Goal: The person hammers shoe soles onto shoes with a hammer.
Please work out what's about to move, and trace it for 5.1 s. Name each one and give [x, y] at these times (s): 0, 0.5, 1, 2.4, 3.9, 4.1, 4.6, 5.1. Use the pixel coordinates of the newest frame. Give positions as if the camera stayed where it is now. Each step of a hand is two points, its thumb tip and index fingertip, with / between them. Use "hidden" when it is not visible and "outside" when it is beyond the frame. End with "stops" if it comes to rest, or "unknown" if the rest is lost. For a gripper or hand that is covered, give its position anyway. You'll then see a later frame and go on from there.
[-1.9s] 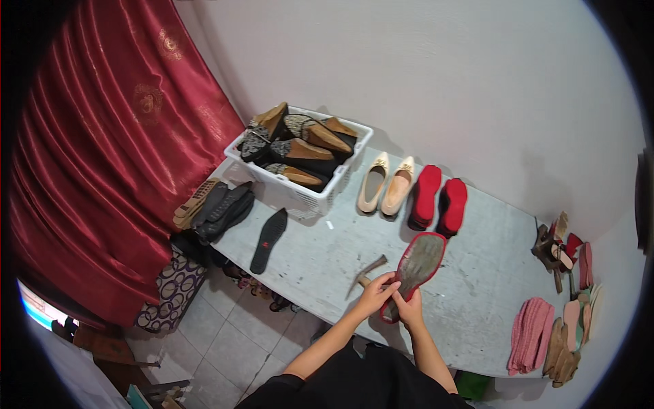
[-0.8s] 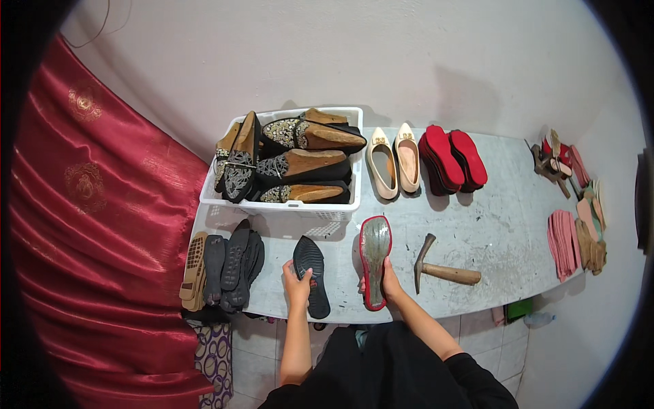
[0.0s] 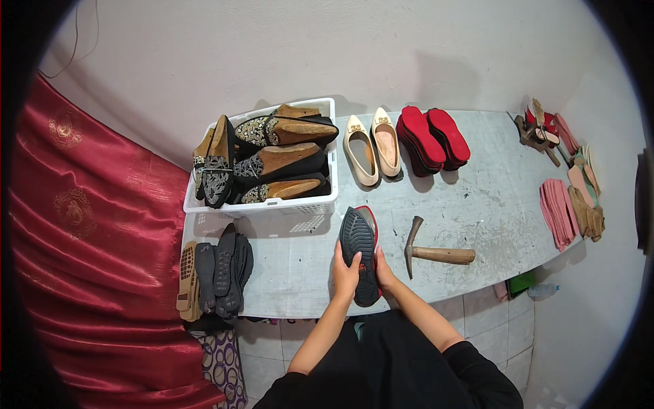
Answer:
hammer with wooden handle: [432, 254] [432, 254] [432, 254] [432, 254] [432, 254] [434, 254] [421, 248] [393, 256]
left hand: [359, 252]/[339, 239] [354, 251]/[343, 243] [350, 251]/[343, 247] [355, 241]/[354, 240] [366, 253]/[350, 241] [358, 253]/[350, 243] [365, 254]/[360, 246] [370, 257]/[364, 249]
right hand: [378, 245]/[357, 250] [380, 246]/[358, 248] [376, 248]/[356, 252] [361, 264]/[356, 261] [385, 266]/[392, 249] [438, 254]/[448, 239] [434, 261]/[445, 251] [399, 274]/[409, 264]

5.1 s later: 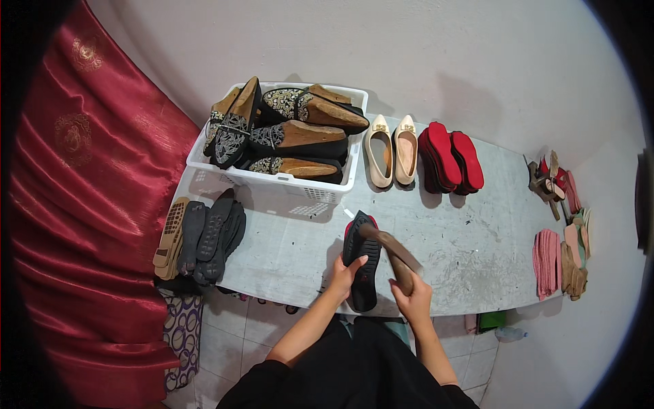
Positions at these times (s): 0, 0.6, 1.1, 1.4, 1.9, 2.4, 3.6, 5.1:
red shoe with gray underside: [362, 261] [363, 258] [367, 251] [365, 246] [363, 243] [366, 243] [358, 247] [339, 240]
black ribbed shoe sole: [362, 261] [363, 258] [367, 251] [365, 246] [364, 243] [366, 243] [358, 247] [338, 240]
hammer with wooden handle: [396, 262] [390, 256] [392, 259] [385, 259] [402, 257] [392, 271] [378, 278] [379, 289]
left hand: [365, 257]/[361, 248] [368, 254]/[364, 246] [372, 251]/[368, 244] [368, 247]/[365, 238] [369, 244]/[365, 233] [370, 246]/[366, 236] [359, 247]/[355, 238] [339, 234]/[333, 222]
right hand: [392, 281]/[404, 273] [386, 277]/[396, 271] [388, 276]/[396, 267] [391, 274]/[395, 268] [394, 276]/[402, 267] [385, 282]/[396, 275] [374, 293]/[386, 284] [393, 302]/[396, 295]

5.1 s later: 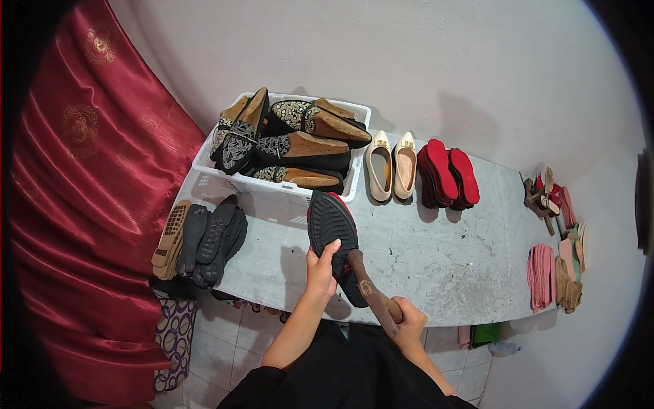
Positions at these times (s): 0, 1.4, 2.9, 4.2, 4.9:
red shoe with gray underside: [338, 248] [339, 252] [354, 256] [371, 258] [394, 254]
black ribbed shoe sole: [337, 248] [338, 252] [353, 256] [371, 258] [395, 254]
hammer with wooden handle: [376, 297] [384, 307] [387, 292] [412, 310] [421, 313]
left hand: [338, 242]/[333, 231] [341, 247]/[336, 235] [351, 252]/[362, 246] [373, 261]/[376, 257] [401, 257]/[403, 254]
right hand: [389, 310]/[392, 303] [393, 322]/[397, 316] [391, 312]/[395, 304] [405, 331]/[412, 320] [427, 331]/[433, 324]

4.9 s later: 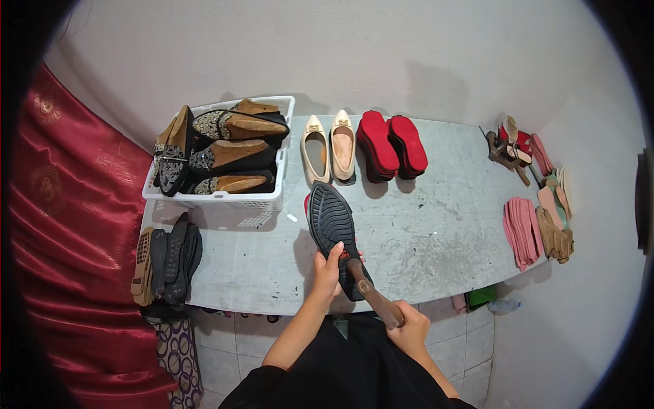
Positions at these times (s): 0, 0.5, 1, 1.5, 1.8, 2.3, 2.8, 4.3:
red shoe with gray underside: [336, 241] [345, 236] [338, 245] [342, 239] [347, 240] [350, 245] [365, 248] [377, 253]
black ribbed shoe sole: [337, 241] [346, 236] [339, 245] [343, 237] [348, 239] [351, 245] [366, 247] [378, 252]
hammer with wooden handle: [378, 298] [409, 298] [411, 305] [403, 304] [405, 295] [399, 292] [401, 273] [421, 235]
left hand: [342, 243]/[347, 239] [349, 237]/[352, 231] [342, 244]/[345, 237] [346, 244]/[347, 236] [350, 245]/[353, 238] [355, 247]/[355, 241] [372, 258]/[368, 251] [384, 261]/[381, 252]
right hand: [388, 315]/[393, 307] [412, 316]/[416, 308] [419, 322]/[422, 313] [420, 318]/[421, 311] [416, 312]/[419, 303] [417, 309]/[418, 301] [414, 292]/[417, 282] [423, 260]/[428, 249]

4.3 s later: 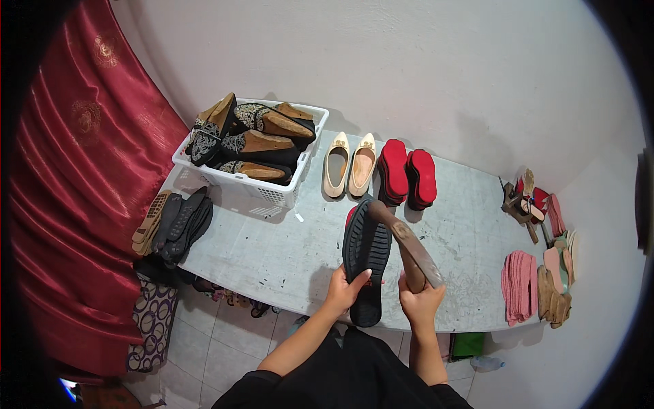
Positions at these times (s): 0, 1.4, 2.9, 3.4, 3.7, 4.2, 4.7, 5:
red shoe with gray underside: [365, 262] [355, 258] [350, 259] [353, 260] [359, 262] [353, 258] [345, 254] [337, 250]
black ribbed shoe sole: [366, 262] [355, 258] [350, 259] [353, 260] [359, 262] [353, 258] [345, 254] [337, 250]
hammer with wooden handle: [409, 253] [393, 292] [381, 289] [388, 282] [401, 267] [395, 270] [389, 291] [386, 291]
left hand: [369, 271]/[369, 263] [358, 266]/[358, 260] [354, 267]/[352, 261] [358, 267]/[357, 260] [362, 272]/[362, 263] [355, 268]/[355, 260] [349, 261]/[349, 250] [341, 255]/[339, 244]
right hand: [405, 277]/[412, 267] [398, 311]/[401, 304] [393, 312]/[396, 305] [395, 306]/[400, 296] [399, 291]/[404, 280] [399, 295]/[406, 284] [392, 311]/[397, 301] [395, 312]/[398, 303]

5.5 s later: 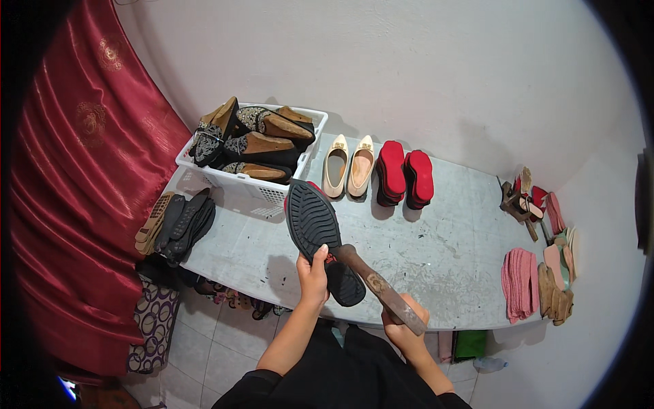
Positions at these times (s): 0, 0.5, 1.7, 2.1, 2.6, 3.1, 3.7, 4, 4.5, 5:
red shoe with gray underside: [321, 243] [312, 240] [302, 238] [305, 243] stops
black ribbed shoe sole: [321, 243] [312, 240] [302, 238] [305, 243] stops
hammer with wooden handle: [383, 292] [361, 298] [371, 308] [378, 295] [367, 305] [376, 313] [377, 316] [377, 317] [376, 315] [370, 307]
left hand: [323, 247]/[323, 239] [314, 244]/[317, 238] [305, 242]/[303, 236] [307, 246]/[306, 239] [306, 246]/[309, 242] [306, 245]/[307, 240] [304, 247]/[306, 243] [302, 247]/[303, 243] [303, 247]/[303, 241] [307, 246]/[309, 241]
right hand: [388, 310]/[390, 303] [379, 314]/[381, 307] [387, 325]/[388, 317] [383, 312]/[386, 304] [381, 326]/[383, 315] [390, 332]/[390, 323] [386, 331]/[386, 321] [387, 334]/[386, 324] [391, 333]/[389, 323] [389, 325]/[389, 315]

